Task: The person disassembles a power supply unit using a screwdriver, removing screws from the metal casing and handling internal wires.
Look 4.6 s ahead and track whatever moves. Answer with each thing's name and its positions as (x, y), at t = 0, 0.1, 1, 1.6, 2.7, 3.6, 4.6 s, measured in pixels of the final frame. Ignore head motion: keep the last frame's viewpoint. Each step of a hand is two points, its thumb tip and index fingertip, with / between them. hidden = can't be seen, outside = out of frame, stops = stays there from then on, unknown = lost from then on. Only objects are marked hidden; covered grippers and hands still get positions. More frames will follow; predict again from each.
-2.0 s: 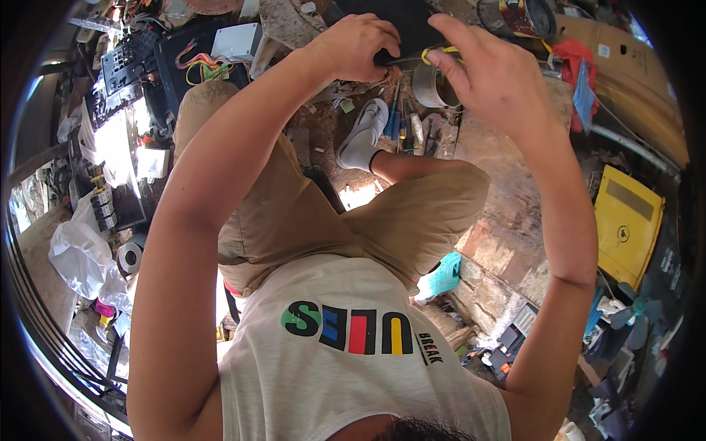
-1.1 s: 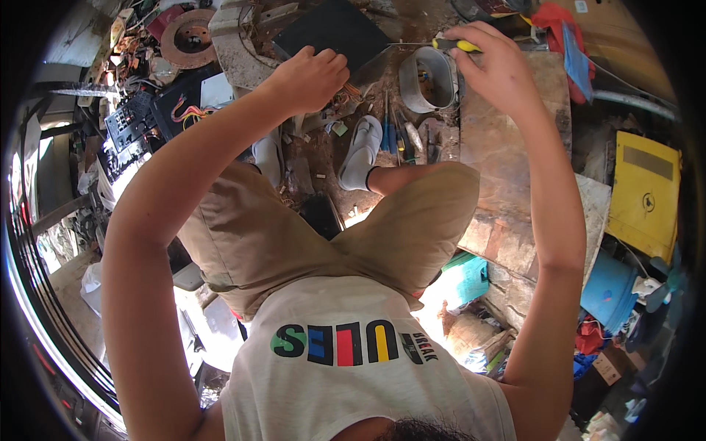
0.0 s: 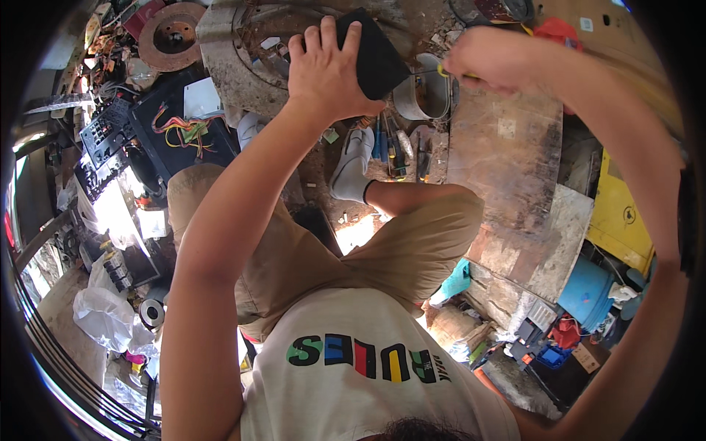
black power supply unit: (359, 61) (359, 62) (342, 64) (351, 73) (339, 68) (337, 70) (330, 70)
left hand: (370, 97)/(356, 20) (373, 97)/(359, 21) (417, 84)/(416, 67) (392, 92)/(374, 15) (419, 82)/(416, 71) (397, 81)/(397, 64) (407, 76)/(406, 73)
right hand: (452, 71)/(464, 80) (457, 77)/(467, 87) (462, 75)/(434, 56) (466, 83)/(468, 93) (478, 82)/(475, 70) (476, 75)/(483, 67) (467, 83)/(475, 86)

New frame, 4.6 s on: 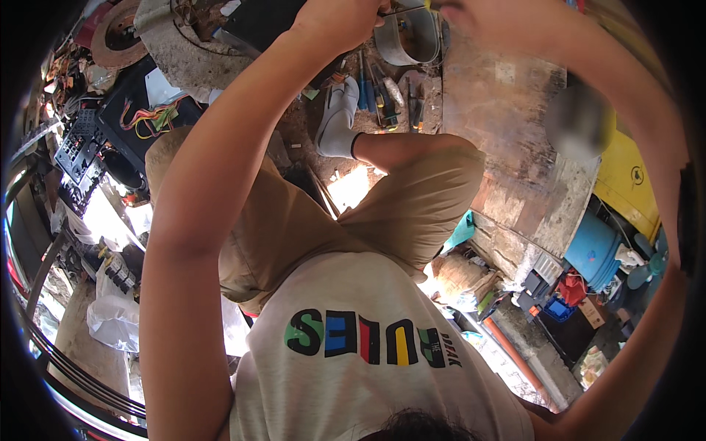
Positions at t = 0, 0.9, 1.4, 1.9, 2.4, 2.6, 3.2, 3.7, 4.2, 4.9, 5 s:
black power supply unit: (289, 24) (289, 20) (290, 21) (290, 21) (289, 19) (288, 19) (291, 21) (329, 34) (317, 34) (313, 34) (310, 30)
yellow and black screwdriver: (432, 6) (427, 5) (442, 5) (434, 2) outside outside (442, 3) (446, 126) (371, 130) (444, 146) (482, 121)
left hand: (381, 18)/(380, 15) (388, 18)/(384, 14) (383, 17)/(379, 12) (389, 16)/(384, 11) (375, 16)/(375, 13) (374, 17)/(379, 12) (370, 16)/(379, 11) (356, 18)/(359, 11) (324, 5)/(333, 1) (345, 30)/outside (340, 31)/outside
right hand: (455, 20)/(466, 23) (453, 16)/(448, 4) (463, 12)/(465, 3) (449, 0)/outside (461, 3)/outside (477, 10)/outside (452, 11)/outside (446, 119)/(446, 112) (368, 142)/(373, 132) (441, 150)/(439, 147) (479, 130)/(480, 118)

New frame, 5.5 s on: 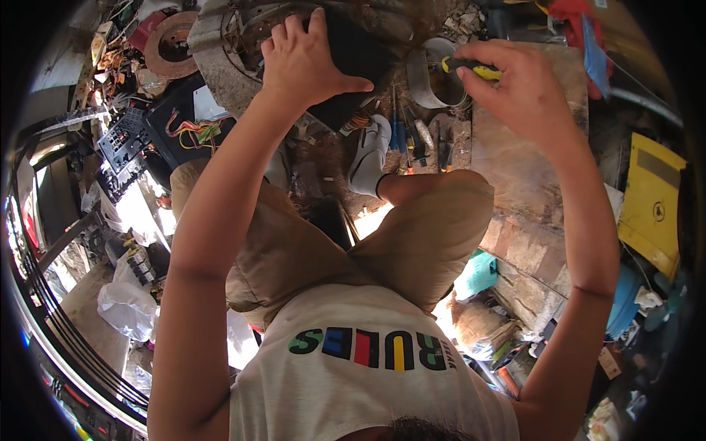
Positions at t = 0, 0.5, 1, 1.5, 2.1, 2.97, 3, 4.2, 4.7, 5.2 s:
black power supply unit: (336, 66) (337, 67) (339, 67) (324, 67) (329, 65) (326, 66) (326, 66) (324, 65) stops
yellow and black screwdriver: (455, 65) (458, 60) (440, 49) (437, 42) (437, 49) (443, 43) (444, 44) (438, 49) (440, 52) (487, 35)
left hand: (360, 82)/(316, 8) (361, 77)/(312, 7) (371, 78)/(324, 4) (414, 61)/(409, 52) (388, 68)/(397, 45) (398, 67)/(402, 54) (396, 67)/(402, 54) (389, 69)/(399, 53) (392, 68)/(399, 56) (393, 62)/(395, 54)
right hand: (466, 71)/(464, 52) (472, 66)/(471, 51) (461, 47)/(446, 36) (463, 51)/(436, 15) (446, 49)/(445, 20) (473, 49)/(456, 18) (467, 46)/(453, 19) (458, 65)/(437, 18) (470, 55)/(440, 24) (521, 52)/(505, 15)

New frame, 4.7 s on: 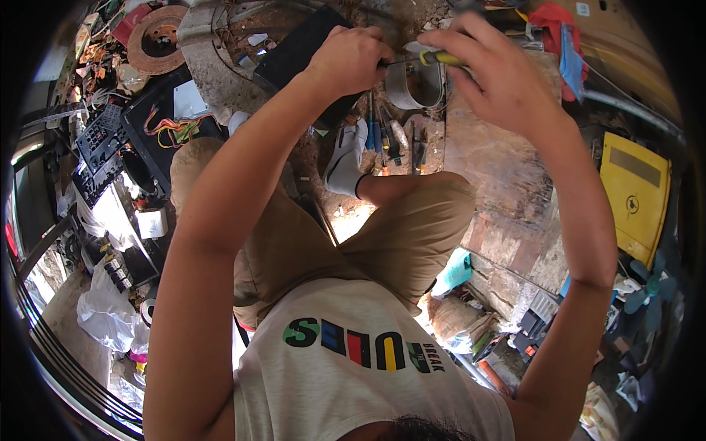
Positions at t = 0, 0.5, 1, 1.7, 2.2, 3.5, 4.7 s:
black power supply unit: (313, 64) (310, 60) (307, 59) (331, 79) (335, 77) (339, 83) (343, 85)
yellow and black screwdriver: (432, 57) (477, 45) (476, 74) outside (368, 0) outside outside
left hand: (379, 69)/(386, 58) (380, 64)/(382, 56) (389, 109)/(371, 82) (349, 97)/(295, 34) (350, 96)/(298, 37) (356, 58)/(311, 39) (354, 60)/(321, 34)
right hand: (459, 61)/(435, 32) (507, 61)/(496, 28) (495, 88)/(495, 67) outside (399, 5)/outside outside outside/(392, 6)

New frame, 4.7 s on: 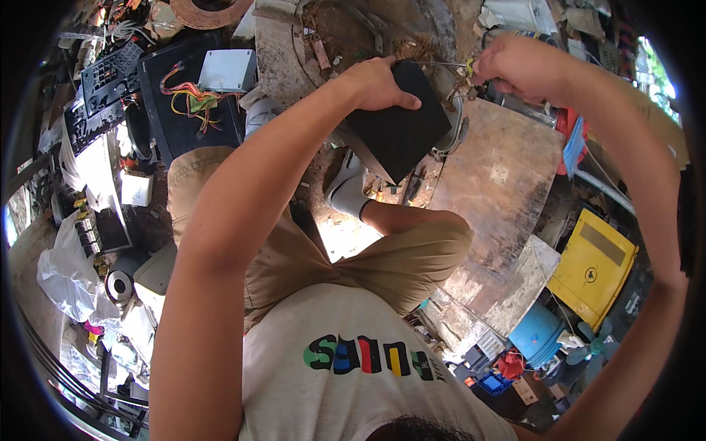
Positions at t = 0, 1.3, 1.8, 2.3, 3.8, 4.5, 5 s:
left hand: (418, 105)/(387, 61) (418, 110)/(391, 60) (420, 110)/(393, 57) (418, 110)/(393, 57) (418, 110)/(393, 56) (420, 88)/(397, 50) (404, 72)/(394, 52)
right hand: (481, 75)/(483, 84) (481, 66)/(465, 39) (481, 74)/(477, 49) (479, 74)/(476, 85) (487, 63)/(487, 51) (485, 59)/(495, 36) (498, 67)/(496, 35)

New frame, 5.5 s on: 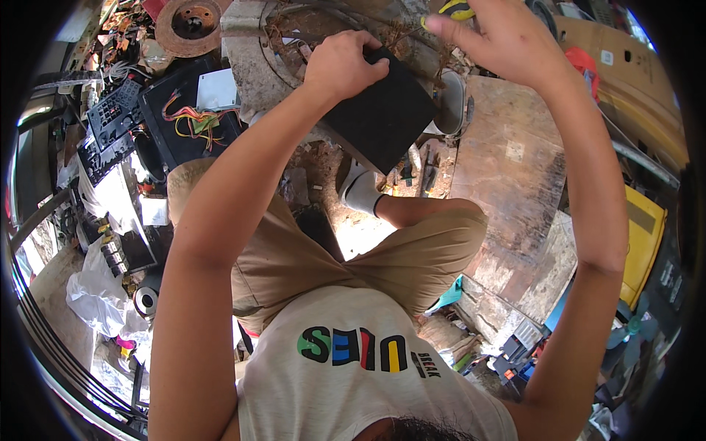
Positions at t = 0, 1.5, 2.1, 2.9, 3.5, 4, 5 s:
yellow and black screwdriver: (435, 19) (433, 28) (435, 30) (435, 29) (439, 38) (529, 125) (457, 222)
left hand: (383, 62)/(370, 44) (385, 66)/(374, 49) (386, 67)/(376, 49) (386, 67)/(376, 49) (385, 67)/(377, 49) (396, 58)/(390, 50) (392, 150)/(403, 73)
right hand: (455, 21)/(450, 1) (441, 29)/outside (448, 35)/outside (448, 31)/outside (453, 42)/(443, 4) (537, 143)/(544, 120) (460, 224)/(456, 220)

